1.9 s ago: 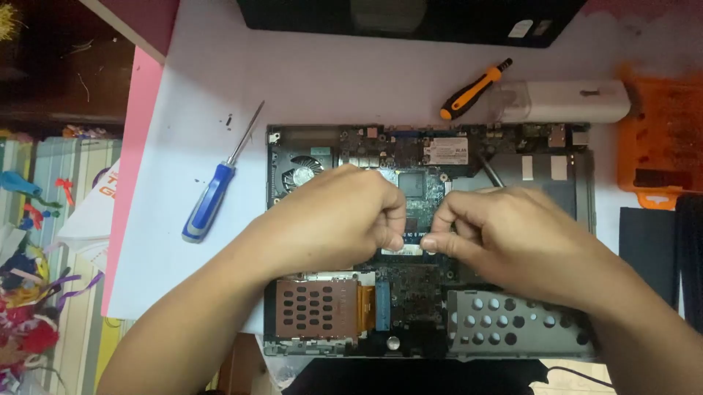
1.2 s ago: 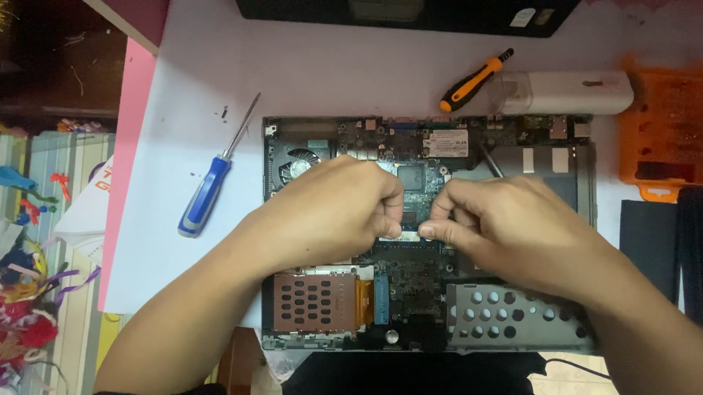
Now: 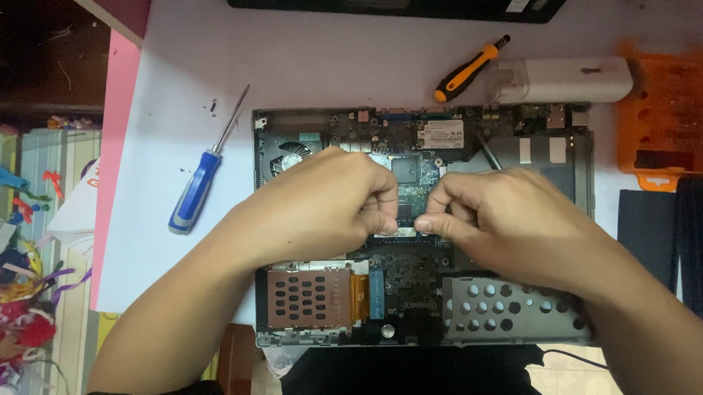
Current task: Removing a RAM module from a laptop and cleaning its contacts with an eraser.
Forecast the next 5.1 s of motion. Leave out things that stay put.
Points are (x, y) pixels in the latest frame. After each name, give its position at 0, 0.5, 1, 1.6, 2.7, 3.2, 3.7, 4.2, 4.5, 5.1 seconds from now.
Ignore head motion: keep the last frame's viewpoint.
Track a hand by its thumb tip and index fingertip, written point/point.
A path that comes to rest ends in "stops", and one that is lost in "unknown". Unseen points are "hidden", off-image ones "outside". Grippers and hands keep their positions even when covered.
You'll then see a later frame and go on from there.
blue RAM module: (400, 233) (399, 234) (399, 232) (402, 233) (403, 232) (404, 234) (437, 215) (430, 222) (414, 206) (412, 227)
left hand: (369, 213)/(383, 236) (388, 223)/(381, 236) (386, 220)/(379, 233) (391, 221)/(383, 234) (386, 218)/(387, 233) (389, 219)/(384, 235) (436, 204)/(445, 206) (434, 196)/(453, 187) (412, 192)/(417, 186) (408, 213)/(419, 225)
right hand: (422, 229)/(443, 235) (420, 235)/(441, 238) (422, 230)/(437, 230) (425, 227)/(445, 235) (424, 229)/(444, 232) (425, 227)/(444, 232) (460, 190)/(448, 213) (456, 179)/(462, 206) (446, 186)/(454, 214) (433, 223)/(444, 225)

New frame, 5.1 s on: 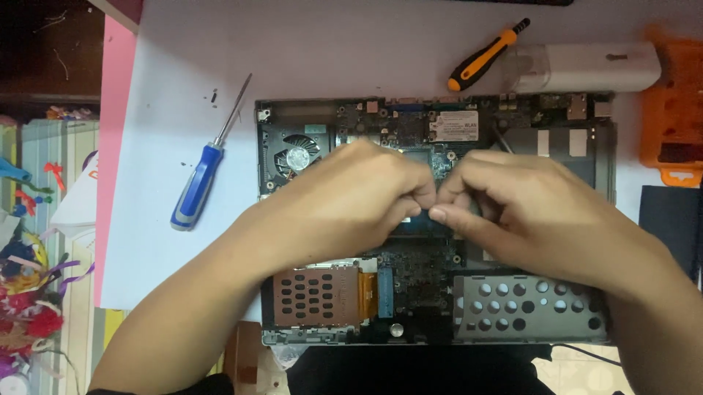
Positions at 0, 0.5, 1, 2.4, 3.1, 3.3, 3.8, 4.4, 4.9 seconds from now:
left hand: (414, 208)/(425, 221) (409, 207)/(403, 232) (393, 218)/(383, 226) (409, 219)/(402, 230) (404, 217)/(398, 235) (397, 212)/(398, 233) (399, 218)/(391, 230) (396, 233)/(403, 224) (372, 227)/(363, 233)
right hand: (440, 218)/(451, 220) (437, 230)/(454, 224) (438, 227)/(454, 224) (439, 219)/(451, 218) (438, 221)/(449, 217) (438, 220)/(450, 214) (443, 232)/(454, 227) (459, 262)/(454, 217) (450, 270)/(445, 215)

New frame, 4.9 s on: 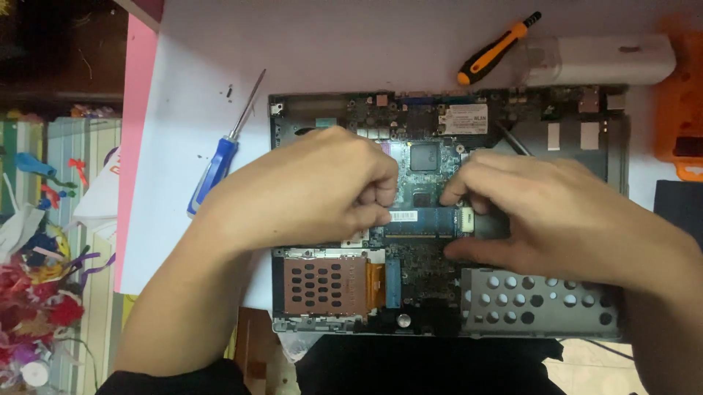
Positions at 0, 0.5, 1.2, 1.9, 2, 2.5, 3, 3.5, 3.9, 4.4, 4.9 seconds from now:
dark metal tweezers: (516, 144) (516, 144) (516, 144) (516, 144) (516, 144) (516, 144) (516, 144) (516, 144) (516, 144) (585, 175) (543, 186)
left hand: (380, 218)/(370, 223) (377, 236)/(372, 215) (377, 237)/(376, 226) (380, 241)/(373, 223) (382, 239)/(374, 224) (389, 241)/(380, 219) (414, 251)/(412, 205) (419, 248)/(417, 212) (416, 239)/(404, 196) (384, 79)/(370, 64) (410, 73)/(368, 87)
right hand: (456, 262)/(452, 208) (455, 252)/(456, 213) (458, 255)/(457, 218) (453, 249)/(458, 216) (454, 252)/(459, 217) (454, 258)/(457, 214) (458, 258)/(462, 214) (456, 254)/(468, 220) (463, 233)/(467, 208) (559, 229)/(585, 204) (551, 210)/(581, 209)

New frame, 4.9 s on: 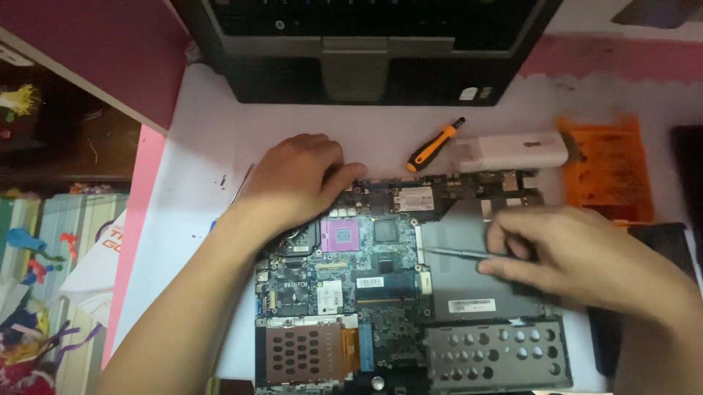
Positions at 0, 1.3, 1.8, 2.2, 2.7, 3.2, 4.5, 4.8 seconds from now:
dark metal tweezers: (472, 255) (547, 164) (585, 139) (601, 132) (534, 124) stops
white cleaning brush with clear cap: (510, 153) (510, 153) (510, 153) (510, 153) (513, 152) (550, 168) (425, 239) (478, 202)
left hand: (361, 169)/(331, 178) (358, 169)/(335, 183) (358, 167)/(333, 181) (358, 167)/(338, 178) (359, 170)/(341, 175) (352, 168)/(329, 181) (347, 167)/(331, 179) (343, 165)/(328, 178)
right hand: (485, 273)/(509, 271) (538, 193)/(557, 190) (608, 146)/(605, 140) (620, 139)/(634, 121) (531, 168)/(526, 131) (557, 213)/(541, 150) (386, 265)/(367, 223) (433, 235)/(432, 181)

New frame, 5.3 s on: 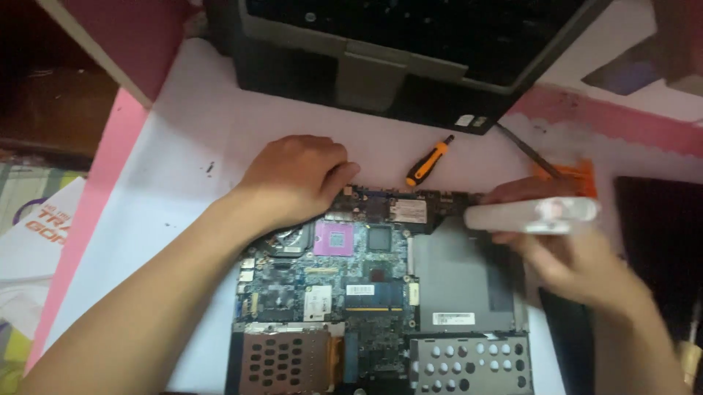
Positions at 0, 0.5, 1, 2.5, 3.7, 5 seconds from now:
white cleaning brush with clear cap: (531, 216) (496, 210) (472, 222) (529, 183) (484, 226) (310, 228)
left hand: (353, 169)/(330, 181) (352, 168)/(329, 180) (350, 168)/(328, 180) (406, 215)/(403, 198) (400, 214)/(389, 103) (328, 267)/(327, 205)
right hand: (513, 239)/(493, 221) (489, 233)/(470, 225) (484, 238)/(477, 211) (501, 215)/(535, 179) (450, 244)/(465, 224) (425, 237)/(433, 178)

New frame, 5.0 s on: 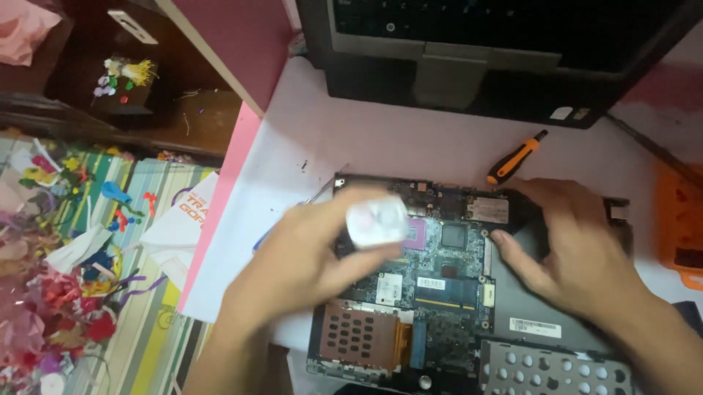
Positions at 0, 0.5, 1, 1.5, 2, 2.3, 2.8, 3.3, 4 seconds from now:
white cleaning brush with clear cap: (376, 223) (375, 301) (341, 314) (268, 298) (299, 274) (296, 269) (289, 259) stops
flat black case lid: (688, 315) (688, 315) (688, 315) (688, 315) (695, 365) (701, 358) outside outside outside
blue-handled screwdriver: (291, 217) (291, 217) (291, 217) (291, 217) (298, 218) (297, 214) (284, 212) (271, 210) (271, 210)
left hand: (391, 258)/(393, 203) (371, 311)/(381, 272) (364, 330)/(360, 284) (292, 278)/(276, 264) (301, 234)/(284, 227) (294, 223)/(286, 227) unknown
right hand: (500, 242)/(513, 180) (502, 243)/(519, 182) (504, 246)/(525, 187) (599, 253)/(620, 203) outside (684, 393)/outside outside (702, 282)/outside (632, 346)/(639, 329)

